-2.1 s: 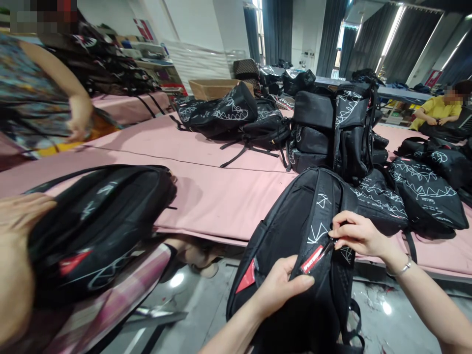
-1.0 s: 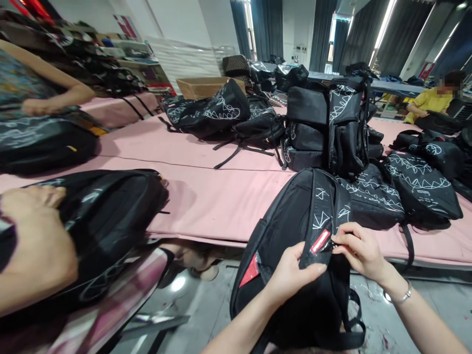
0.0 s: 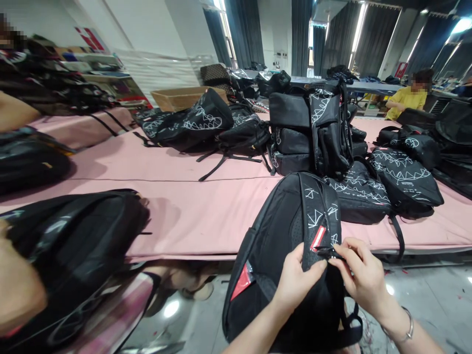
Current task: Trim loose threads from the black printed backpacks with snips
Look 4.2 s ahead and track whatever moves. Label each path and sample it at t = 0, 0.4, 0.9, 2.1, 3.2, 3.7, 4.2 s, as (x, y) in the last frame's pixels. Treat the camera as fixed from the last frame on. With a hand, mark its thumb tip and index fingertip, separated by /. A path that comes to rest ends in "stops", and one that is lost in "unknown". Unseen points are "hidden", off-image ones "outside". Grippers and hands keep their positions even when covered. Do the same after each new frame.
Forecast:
black backpack with white print: (286, 261) (286, 260) (287, 256) (284, 238) (285, 231) (283, 232) (273, 209)
thread snips with red tie: (327, 252) (327, 251) (341, 233) (296, 199) (274, 195) (294, 207) (330, 227)
left hand: (326, 261)/(325, 249) (330, 259)/(328, 250) (302, 251)/(295, 235) (263, 193)/(262, 191) (260, 191)/(261, 195) (256, 209)/(259, 221) (208, 178)/(215, 174)
right hand: (338, 259)/(335, 249) (339, 259)/(336, 250) (339, 237)/(339, 231) (297, 198)/(297, 196) (272, 195)/(272, 195) (325, 215)/(325, 218) (320, 222)/(327, 208)

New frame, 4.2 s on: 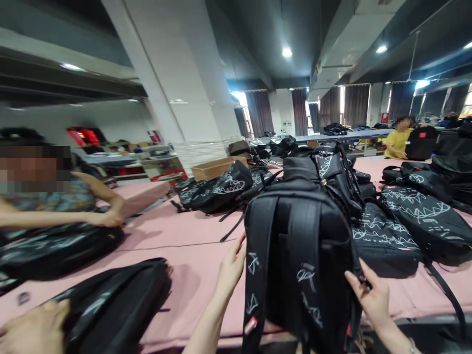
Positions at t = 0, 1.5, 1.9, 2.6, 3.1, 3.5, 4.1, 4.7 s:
black backpack with white print: (301, 265) (305, 254) (303, 254) (301, 250) (290, 245) (305, 260) (308, 256) (300, 273)
thread snips with red tie: (361, 281) (345, 301) (333, 289) (339, 290) (330, 283) (361, 227) (351, 253) (351, 255)
left hand: (246, 241)/(248, 236) (315, 283)/(316, 291) (314, 284)/(316, 292) (297, 304)/(308, 315) unknown
right hand: (349, 276)/(353, 258) (350, 297)/(339, 312) (341, 289)/(338, 316) (345, 283)/(342, 312) (322, 281)/(323, 257) (353, 218)/(350, 217) (341, 256)/(338, 238) (346, 258)/(336, 243)

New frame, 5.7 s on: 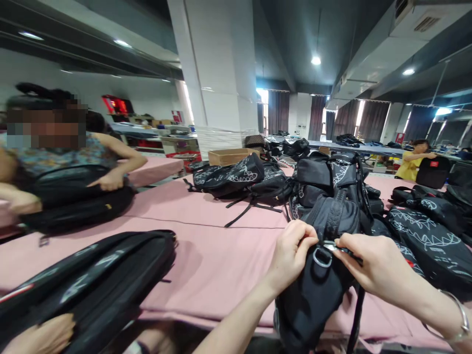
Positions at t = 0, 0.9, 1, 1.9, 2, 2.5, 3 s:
black backpack with white print: (319, 273) (335, 262) (336, 262) (343, 277) (343, 279) (343, 283) (337, 287)
thread snips with red tie: (339, 250) (383, 222) (397, 220) (392, 219) (399, 219) (357, 240) (325, 230)
right hand: (341, 251)/(344, 257) (376, 221)/(375, 218) (387, 216)/(384, 214) (383, 217)/(379, 213) (390, 218)/(385, 214) (362, 248)/(361, 238) (333, 234)/(335, 237)

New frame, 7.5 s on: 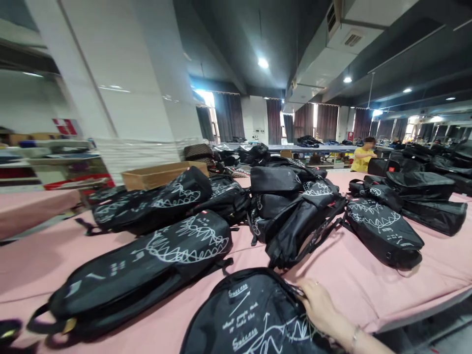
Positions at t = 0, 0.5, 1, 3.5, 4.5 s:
black backpack with white print: (254, 325) (266, 327) (276, 329) outside outside
black backpack with white print: (304, 224) (332, 252) (346, 252) stops
thread snips with red tie: (296, 290) (326, 262) hidden hidden outside
right hand: (304, 297)/(296, 289) (327, 264)/(320, 259) (307, 272)/(305, 275) unknown

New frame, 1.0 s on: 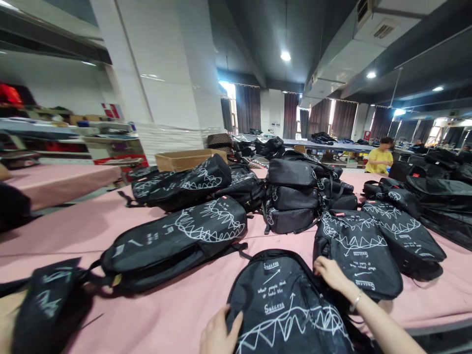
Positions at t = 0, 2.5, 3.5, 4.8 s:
black backpack with white print: (288, 315) (284, 346) (283, 341) (287, 339)
left hand: (238, 316)/(230, 311) outside outside outside

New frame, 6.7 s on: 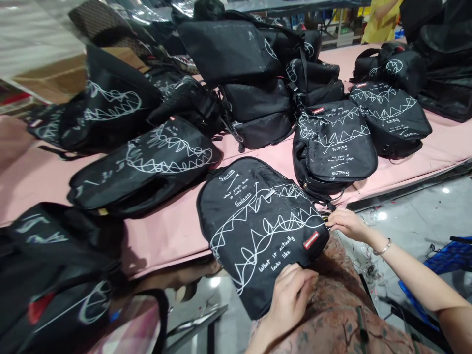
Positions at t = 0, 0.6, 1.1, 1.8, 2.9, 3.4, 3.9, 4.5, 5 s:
thread snips with red tie: (327, 220) (325, 219) (318, 233) (321, 229) (328, 221) (324, 218) (324, 220) (325, 219) (330, 215)
left hand: (310, 283)/(317, 279) (306, 284)/(313, 281) (306, 284)/(313, 281) (303, 284)/(311, 280) (315, 293)/(327, 283) (314, 291)/(323, 279) (310, 288)/(320, 278) (314, 293)/(324, 281) (312, 248)/(324, 252)
right hand: (330, 227)/(325, 228) (328, 228)/(324, 228) (322, 233)/(319, 232) (327, 229)/(323, 228) (333, 222)/(332, 221) (328, 222)/(328, 224) (325, 225)/(324, 226) (324, 226)/(325, 227) (329, 220)/(331, 220)

